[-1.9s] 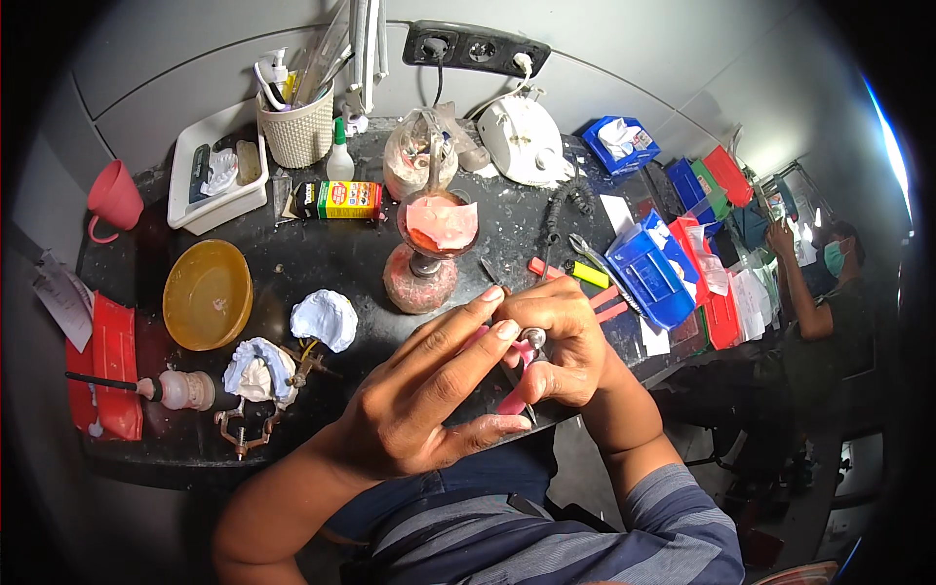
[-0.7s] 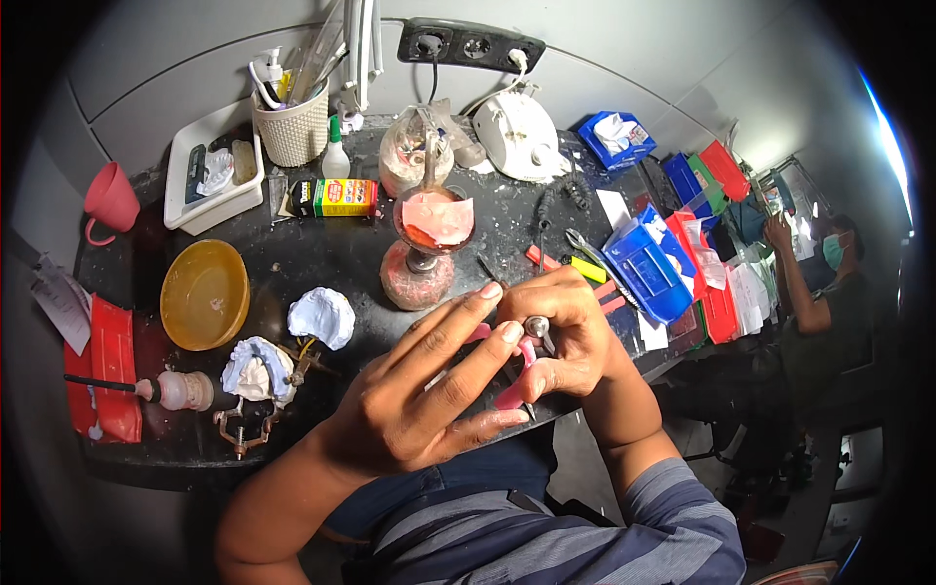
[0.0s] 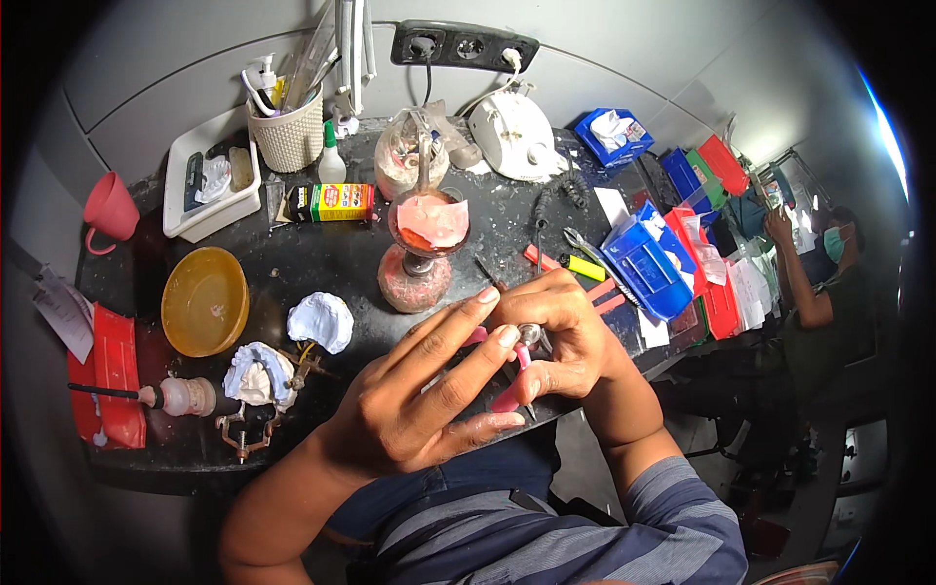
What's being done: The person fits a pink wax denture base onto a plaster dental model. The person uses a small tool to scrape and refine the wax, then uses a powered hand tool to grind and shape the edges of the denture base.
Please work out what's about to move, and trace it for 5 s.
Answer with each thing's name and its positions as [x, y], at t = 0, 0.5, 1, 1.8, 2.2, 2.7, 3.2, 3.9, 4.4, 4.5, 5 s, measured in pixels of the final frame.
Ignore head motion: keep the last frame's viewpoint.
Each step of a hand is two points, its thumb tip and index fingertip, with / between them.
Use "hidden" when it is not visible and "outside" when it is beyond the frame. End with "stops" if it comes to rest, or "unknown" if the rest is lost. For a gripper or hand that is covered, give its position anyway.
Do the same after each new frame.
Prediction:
pink denture base: [522, 354] [523, 354] [523, 354] [520, 348] [518, 345] [509, 329] [504, 353] [508, 362] [505, 358] [505, 358] [484, 362]
rotary grinding handpiece: [534, 333] [533, 332] [534, 334] [536, 336] [559, 311] [559, 311] [556, 320] [516, 328] [512, 329] [513, 329] [523, 325]
right hand: [504, 408]/[514, 352] [506, 412]/[509, 350] [506, 410]/[504, 347] [505, 405]/[523, 354] [519, 360]/[530, 340] [517, 337]/[520, 334] [512, 352]/[511, 349] [492, 434]/[489, 342] [485, 415]/[493, 345] [484, 414]/[492, 344] [480, 412]/[498, 336]

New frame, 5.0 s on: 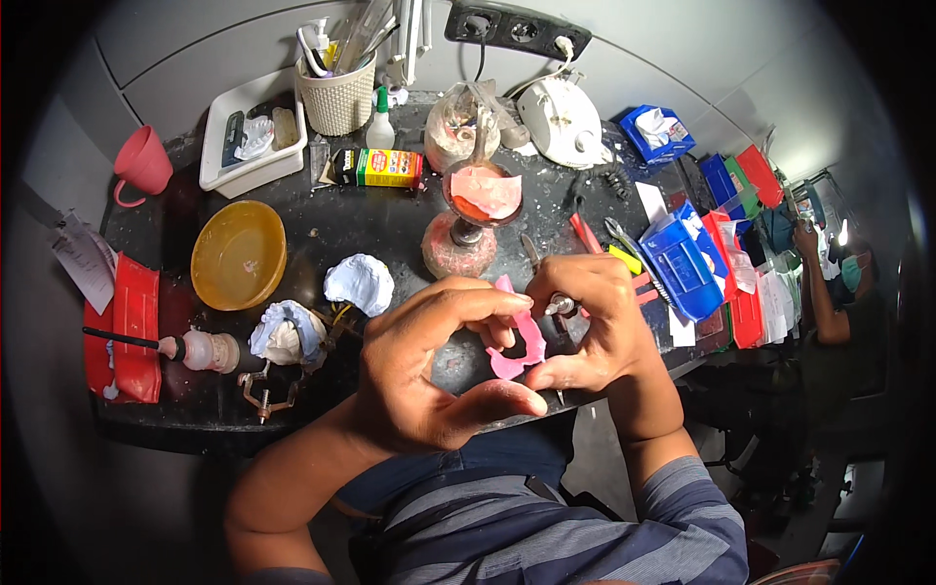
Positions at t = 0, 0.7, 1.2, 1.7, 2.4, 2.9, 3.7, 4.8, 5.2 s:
pink denture base: [531, 335] [517, 332] [513, 330] [512, 327] [515, 323] stops
rotary grinding handpiece: [566, 304] [545, 307] stops
left hand: [545, 410]/[519, 302] [537, 390]/[507, 300] [530, 379]/[504, 297] [523, 370]/[502, 296] [520, 371]/[497, 288] [511, 361]/[497, 287] [499, 346]/[490, 284] [511, 355]/[492, 286] [512, 356]/[496, 289]
right hand: [516, 388]/[540, 314] [498, 365]/[551, 309] [496, 363]/[547, 307] [495, 363]/[547, 306] [498, 353]/[551, 307] stops

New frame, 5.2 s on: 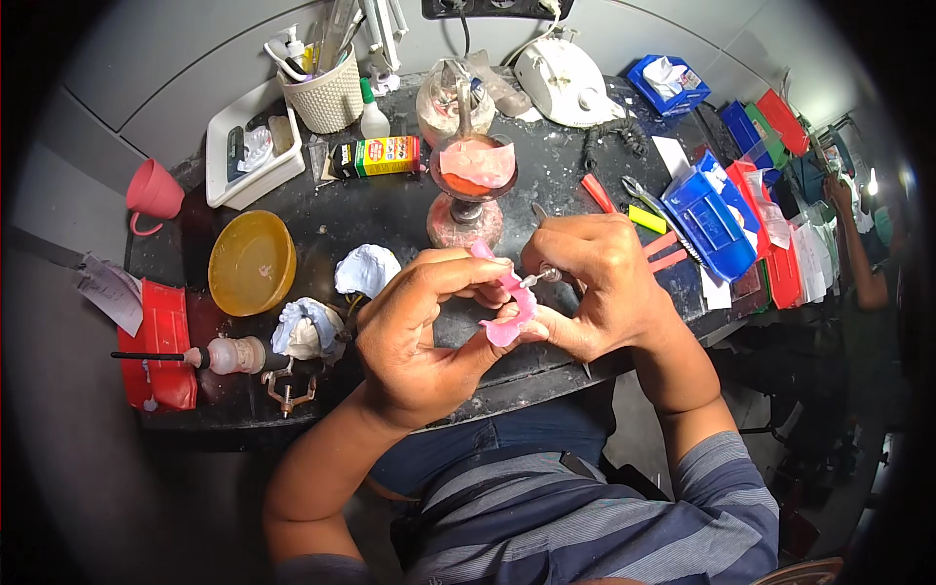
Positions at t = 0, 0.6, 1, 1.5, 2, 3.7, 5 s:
pink denture base: [522, 297] [517, 296] [520, 300] [513, 301] [504, 296] [555, 283] [587, 270]
rotary grinding handpiece: [556, 273] [554, 276] [549, 270] [549, 275] [549, 283] [579, 256] [591, 250]
left hand: [522, 334]/[495, 265] [523, 336]/[490, 261] [525, 341]/[501, 267] [531, 339]/[495, 273] [525, 338]/[490, 267] [551, 366]/[523, 265] [566, 393]/[546, 264]
right hand: [511, 327]/[555, 279] [510, 330]/[549, 281] [512, 328]/[557, 275] [510, 329]/[553, 276] [509, 326]/[551, 280] [540, 322]/[555, 269] [568, 312]/[557, 258]

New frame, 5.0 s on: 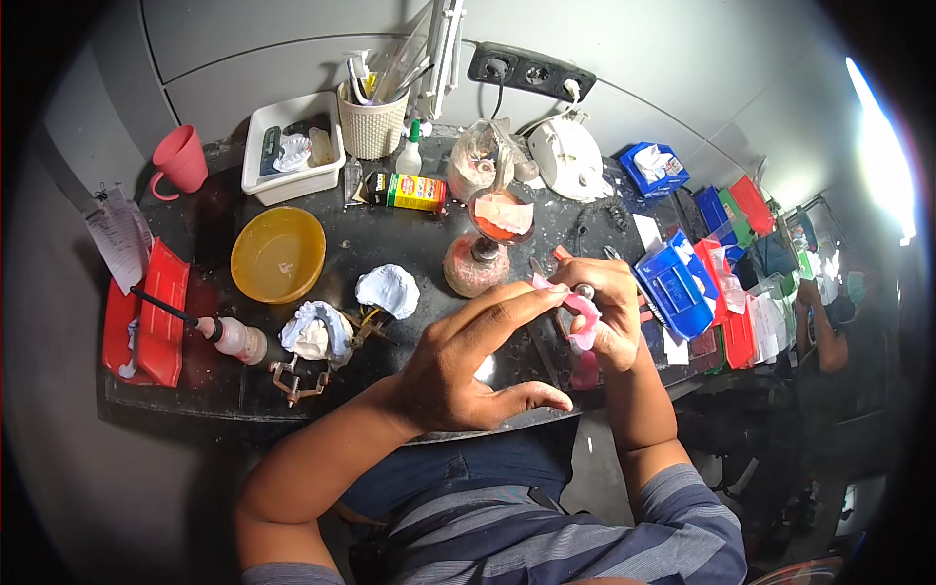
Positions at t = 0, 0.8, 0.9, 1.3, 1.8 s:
pink denture base: [584, 306] [590, 292] [588, 292] [534, 238] [461, 196]
rotary grinding handpiece: [585, 292] [595, 282] [598, 274] [594, 278] [564, 313]
left hand: [559, 403]/[559, 294] [566, 402]/[558, 287] [566, 401]/[556, 283] [526, 334]/[497, 233] [470, 281]/[428, 202]
right hand: [566, 337]/[555, 299] [571, 316]/[560, 284] [577, 314]/[565, 276] [571, 295]/[564, 282] [567, 327]/[545, 302]

